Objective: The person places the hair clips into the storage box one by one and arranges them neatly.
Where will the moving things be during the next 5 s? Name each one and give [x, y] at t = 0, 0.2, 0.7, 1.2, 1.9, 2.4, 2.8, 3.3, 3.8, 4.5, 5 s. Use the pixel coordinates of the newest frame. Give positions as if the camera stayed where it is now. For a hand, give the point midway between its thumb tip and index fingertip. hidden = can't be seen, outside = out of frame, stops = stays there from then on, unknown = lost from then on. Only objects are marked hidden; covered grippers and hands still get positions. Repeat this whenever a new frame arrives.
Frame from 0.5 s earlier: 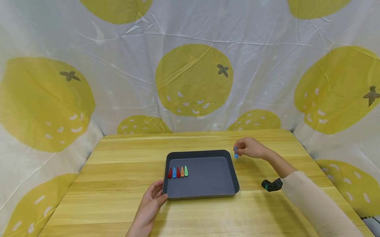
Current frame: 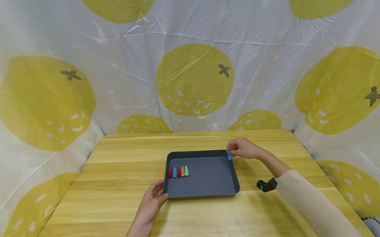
blue hair clip: [229, 155] [226, 155] [219, 161] [210, 163] [196, 170] [191, 171] stops
right hand: [224, 154] [221, 155] [214, 159] [204, 161] [190, 168] [185, 170] [184, 169] [184, 169] [186, 168] [195, 160] [204, 153]

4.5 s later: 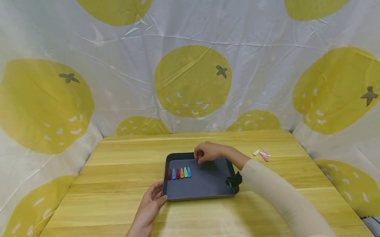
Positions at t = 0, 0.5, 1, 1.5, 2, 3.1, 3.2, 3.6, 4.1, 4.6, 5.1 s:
light pink hair clip: [265, 151] [265, 151] [265, 151] [265, 151] [265, 151] [263, 150] [264, 150] [264, 149] [264, 145] [260, 148] [253, 149]
right hand: [194, 161] [202, 154] [216, 149] [232, 144] [248, 142] [260, 150] [260, 150] [261, 152] [260, 147] [256, 145] [249, 147]

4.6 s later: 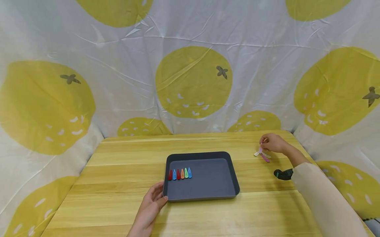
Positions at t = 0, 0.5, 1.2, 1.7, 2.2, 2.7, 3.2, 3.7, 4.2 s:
light pink hair clip: [261, 149] [254, 150] [245, 150] [239, 150] [230, 151] [223, 153] [215, 158] [204, 164] [198, 171]
right hand: [257, 146] [250, 148] [241, 148] [235, 147] [225, 147] [219, 151] [210, 155] [199, 162] [193, 168]

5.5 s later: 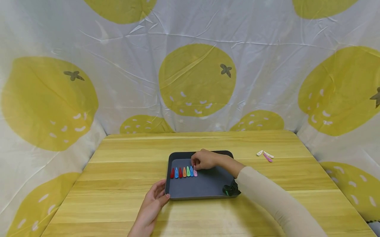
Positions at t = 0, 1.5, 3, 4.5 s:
right hand: [190, 169] [202, 160] [232, 147] [266, 150]

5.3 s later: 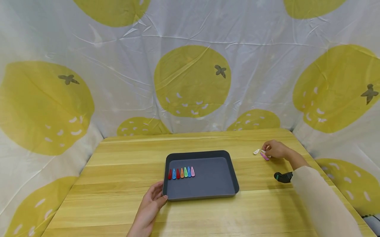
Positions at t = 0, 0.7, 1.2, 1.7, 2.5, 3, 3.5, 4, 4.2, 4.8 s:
white hair clip: [264, 151] [264, 148] [253, 150] [243, 151] [228, 154] [221, 157] [210, 163] [201, 170] [199, 172] [197, 173]
right hand: [261, 154] [258, 146] [249, 147] [239, 148] [223, 151] [215, 154] [204, 161] [195, 167] [193, 169] [191, 170]

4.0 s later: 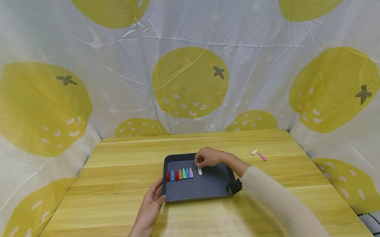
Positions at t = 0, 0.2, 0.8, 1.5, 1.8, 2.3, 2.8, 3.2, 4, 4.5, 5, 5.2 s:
right hand: [194, 168] [192, 170] [190, 170] [190, 170] [193, 167] [201, 159] [210, 155] [219, 152] [239, 148] [253, 151] [256, 155] [256, 155]

